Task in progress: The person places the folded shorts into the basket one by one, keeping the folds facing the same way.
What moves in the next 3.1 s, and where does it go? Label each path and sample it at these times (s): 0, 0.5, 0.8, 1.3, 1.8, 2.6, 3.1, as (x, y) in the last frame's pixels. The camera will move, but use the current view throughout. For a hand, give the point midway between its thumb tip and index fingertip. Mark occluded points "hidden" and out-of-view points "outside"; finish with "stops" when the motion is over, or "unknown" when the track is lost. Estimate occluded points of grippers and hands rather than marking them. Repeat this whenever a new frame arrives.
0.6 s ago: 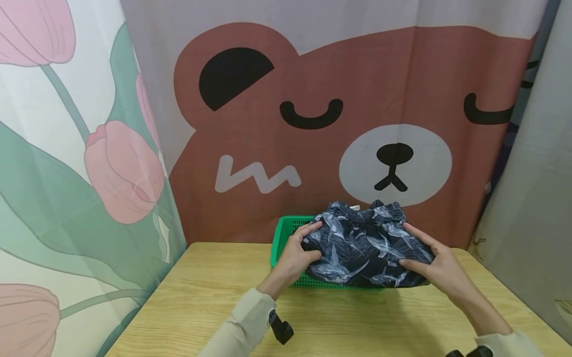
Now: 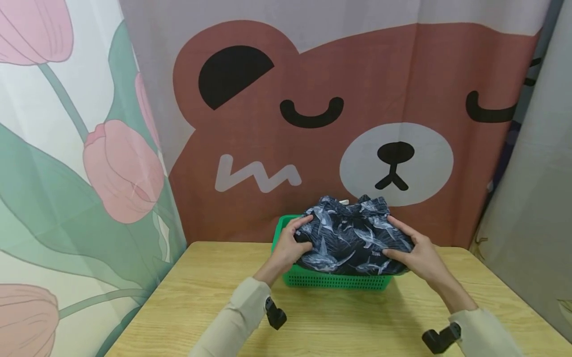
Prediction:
dark blue patterned folded shorts: (350, 238) (342, 232) (342, 233) (340, 234) (335, 237) (334, 240) hidden
left hand: (315, 231) (309, 227) (309, 226) (308, 227) (305, 230) (302, 237) unknown
right hand: (389, 233) (377, 226) (376, 226) (371, 227) (365, 231) (364, 239) unknown

